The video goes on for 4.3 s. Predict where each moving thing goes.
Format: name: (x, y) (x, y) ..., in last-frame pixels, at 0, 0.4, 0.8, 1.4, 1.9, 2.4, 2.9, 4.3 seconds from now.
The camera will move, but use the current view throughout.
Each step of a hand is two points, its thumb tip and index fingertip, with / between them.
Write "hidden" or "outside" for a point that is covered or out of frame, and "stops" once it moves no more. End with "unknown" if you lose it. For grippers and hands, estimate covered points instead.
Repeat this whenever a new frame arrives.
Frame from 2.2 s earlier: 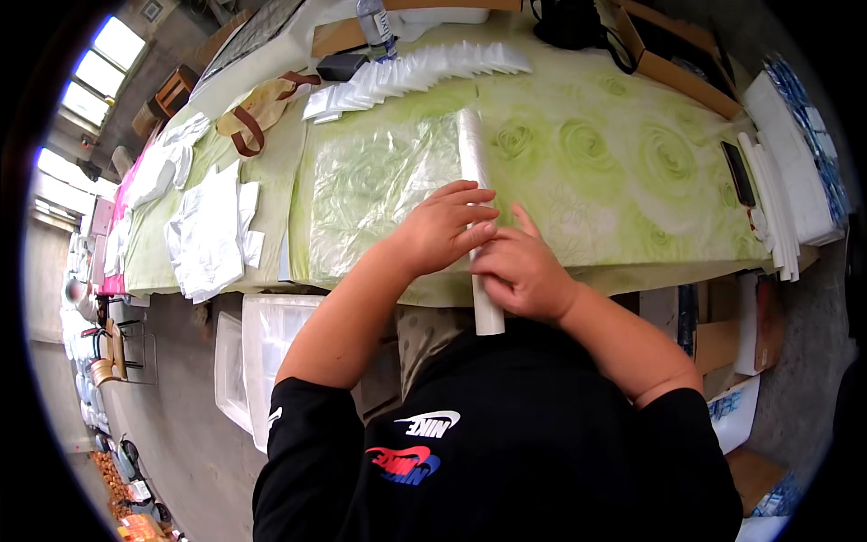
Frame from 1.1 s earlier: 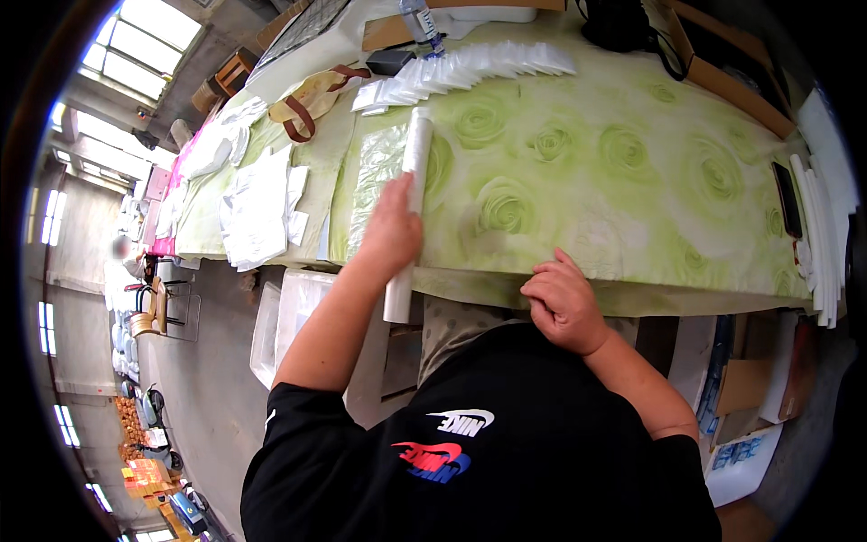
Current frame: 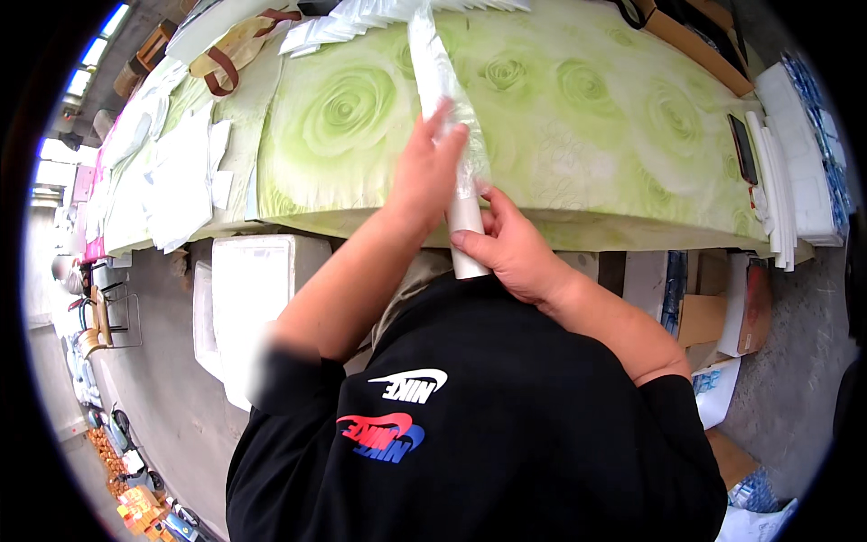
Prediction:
white foam tube: (452, 156) (446, 134) (424, 142) (444, 149) (388, 136) (407, 134) (417, 142) (519, 165)
clear plastic sheet: (444, 102) (448, 98) (430, 95) (460, 106) (373, 89) (393, 86) (401, 102) (427, 62)
left hand: (455, 132)/(434, 97) (455, 143)/(422, 103) (443, 176)/(419, 116) (469, 207)/(442, 136) (402, 125)/(352, 99) (367, 83)/(344, 60) (402, 74)/(360, 42) (409, 32)/(403, 29)
right hand: (456, 232)/(469, 186) (451, 238)/(457, 194) (474, 79)/(485, 83) (498, 39)/(483, 49) (445, 154)/(445, 153) (442, 224)/(456, 173) (452, 245)/(460, 185) (574, 329)/(575, 264)

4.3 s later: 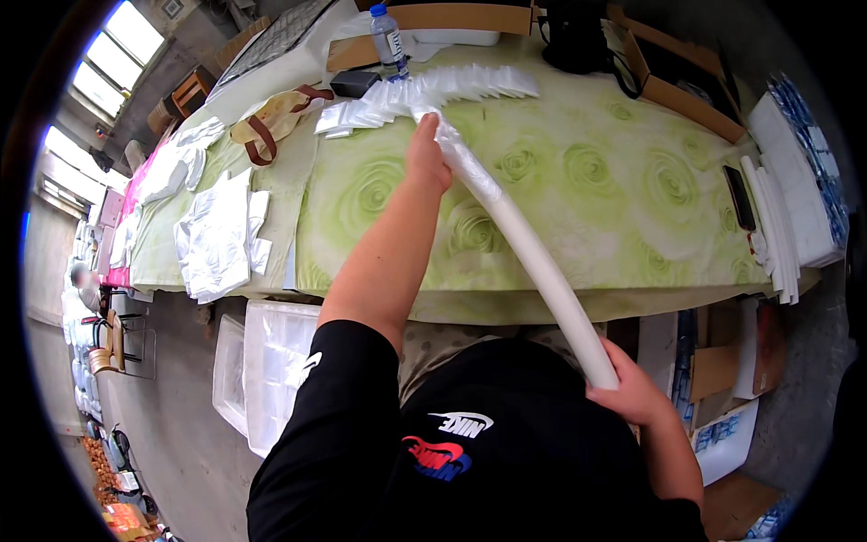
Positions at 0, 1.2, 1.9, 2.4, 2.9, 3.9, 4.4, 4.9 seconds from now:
white foam tube: (534, 255) (581, 164) (620, 136) stops
clear plastic sheet: (454, 149) (483, 247) (492, 259) (497, 256) (496, 258) (490, 213) (500, 259) (500, 238)
left hand: (438, 121)/(432, 115) (515, 260)/(496, 204) (534, 205)/(500, 158) (484, 202)/(482, 159) (481, 295)/(506, 255) (507, 272)/(500, 218) (477, 315)/(505, 276) (481, 267)/(482, 255)
right hand: (584, 394)/(586, 336) (617, 238)/(620, 205) (492, 321)/(507, 339) (499, 323)/(500, 342) (504, 323)/(501, 338) (509, 237)/(515, 228) (522, 300)/(517, 271) (521, 275)/(521, 261)

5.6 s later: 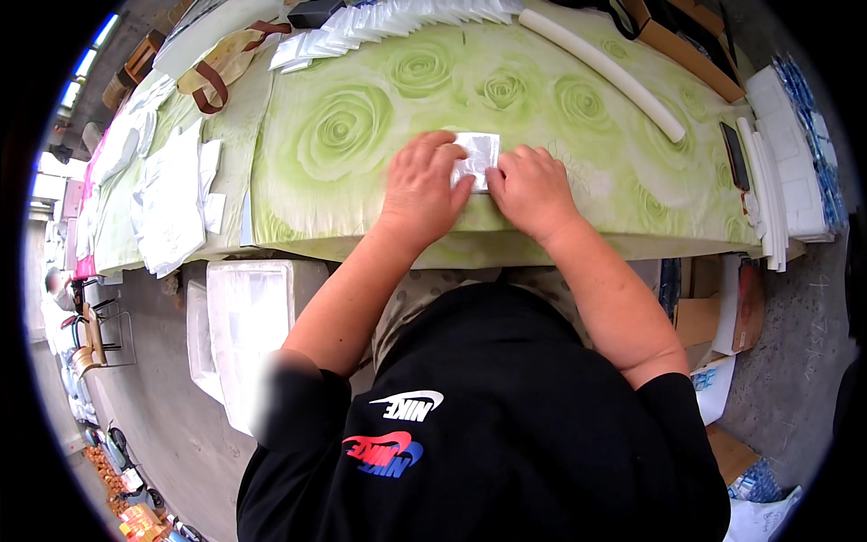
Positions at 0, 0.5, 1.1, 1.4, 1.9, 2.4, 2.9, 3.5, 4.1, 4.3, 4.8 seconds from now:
clear plastic sheet: (475, 161) (474, 158) (473, 260) (481, 207) (488, 24) (507, 11) (496, 6) stops
white plastic apron: (171, 201) (171, 201) (171, 201) (171, 201) (171, 201) (171, 201) (171, 201) (171, 201) (190, 195) (191, 191) (227, 190)
left hand: (471, 182)/(464, 150) (475, 214)/(465, 161) (455, 238)/(460, 235) (469, 206)/(473, 181) (480, 32)/(472, 11) (510, 10)/outside (487, 25)/(501, 7) (180, 244)/(164, 259) (166, 247)/(171, 247) (174, 237)/(176, 238) (216, 236)/(216, 227)
right hand: (495, 173)/(505, 173) (498, 167)/(493, 135) (488, 230)/(483, 215) (507, 177)/(508, 166) (606, 115)/(609, 99) (615, 120)/(619, 105) (621, 116)/(623, 101) (633, 108)/(634, 92) (613, 158)/(612, 132) (595, 180)/(592, 156) (553, 190)/(544, 168)

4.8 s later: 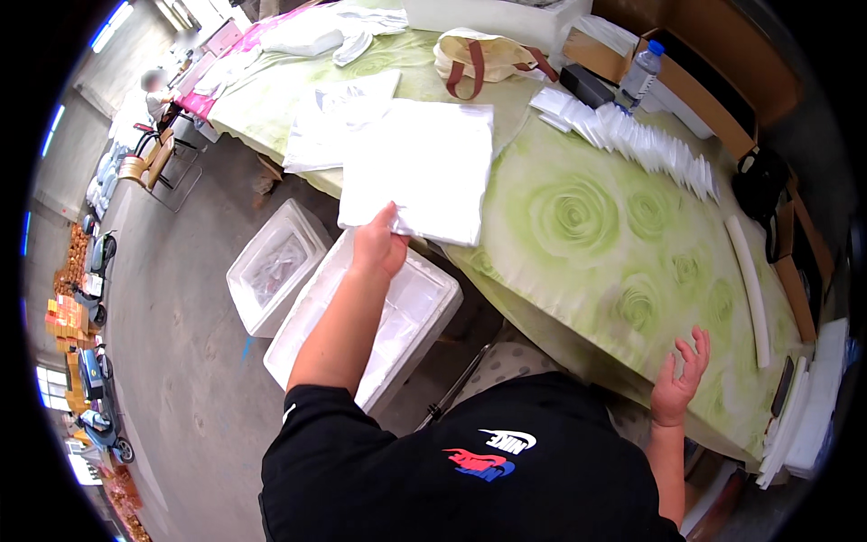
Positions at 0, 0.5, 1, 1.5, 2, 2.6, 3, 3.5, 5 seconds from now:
white plastic apron: (420, 169) (481, 221) (525, 228) (544, 240) (572, 266) (575, 265) (542, 269) (646, 288) (641, 332)
left hand: (389, 201)/(389, 191) (464, 270)/(461, 251) (527, 312)/(525, 282) (543, 332)/(545, 307) (549, 336)/(554, 318) (535, 326)/(539, 302) (515, 300)/(517, 276) (618, 353)/(648, 337) (620, 260)/(608, 201)
right hand: (672, 358)/(679, 342) (595, 342)/(604, 310) (452, 304)/(440, 247) (463, 286)/(433, 252) (461, 249)/(449, 191) (478, 210)/(480, 173) (527, 168)/(560, 114) (718, 347)/(727, 336) (730, 402)/(749, 395)

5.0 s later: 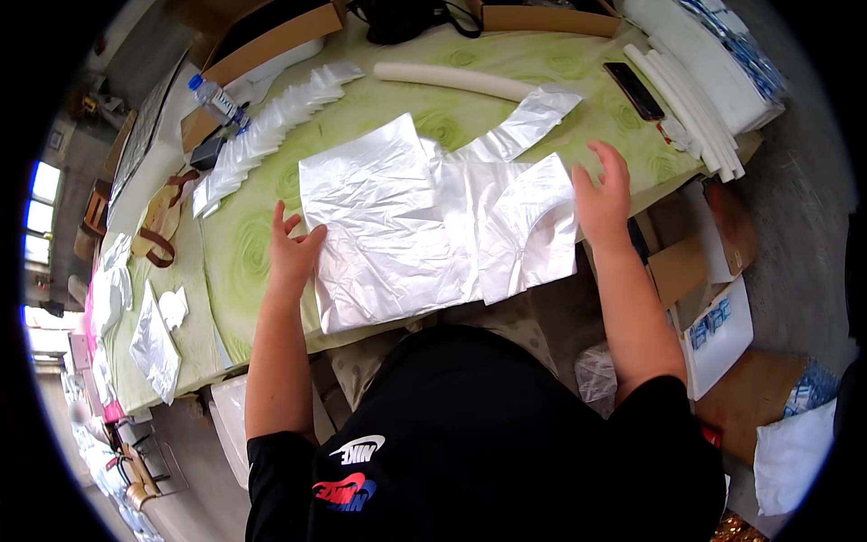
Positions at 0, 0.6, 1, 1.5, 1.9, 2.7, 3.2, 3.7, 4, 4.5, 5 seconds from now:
white foam tube: (463, 80) (456, 81) (486, 57) (489, 48) stops
white plastic apron: (433, 228) (436, 225) (416, 230) (389, 223) (399, 222) (399, 214) (400, 218) (416, 212) (406, 219) (387, 215) (371, 214)
left hand: (324, 228)/(281, 205) (328, 220)/(282, 197) (306, 231)/(268, 214) (288, 238)/(255, 219) (293, 232)/(259, 209) (355, 264)/(342, 225) unknown
right hand: (574, 175)/(587, 145) (535, 103)/(543, 64) (555, 77)/(554, 49) (477, 118)/(470, 102) (549, 97)/(551, 78) (477, 274)/(455, 229) (501, 266)/(479, 240) (638, 133)/(641, 130) (505, 199)/(502, 170) (423, 232)/(413, 222) (364, 257)/(345, 230)

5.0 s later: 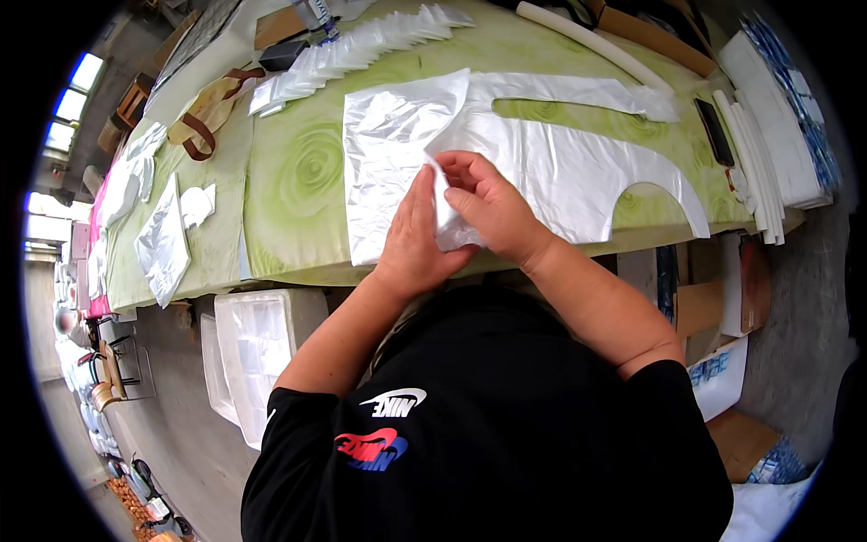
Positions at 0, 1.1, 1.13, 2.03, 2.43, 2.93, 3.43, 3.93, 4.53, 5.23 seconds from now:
white foam tube: (600, 45) (600, 45) (600, 45) (600, 45) (600, 45) (600, 45) (600, 45) (600, 45) (587, 43) (590, 24)
white plastic apron: (467, 156) (397, 175) (397, 173) (396, 166) (394, 164) (394, 165) (428, 168) (458, 167) (473, 153) (488, 150)
left hand: (469, 247)/(426, 167) (283, 245)/(301, 225) (285, 241)/(305, 221) (278, 218)/(236, 194) (385, 135)/(366, 108) (357, 143)/(343, 115) (344, 145)/(326, 115) (334, 149)/(319, 119) (550, 94)/(554, 74) (549, 105)/(552, 86)
right hand: (449, 196)/(435, 163) (558, 244)/(544, 220) (565, 239)/(550, 219) (564, 212)/(550, 184) (488, 180)/(479, 144) (493, 186)/(483, 150) (434, 152)/(433, 109) (574, 115)/(585, 93) (636, 77)/(636, 64) (678, 123)/(689, 115)

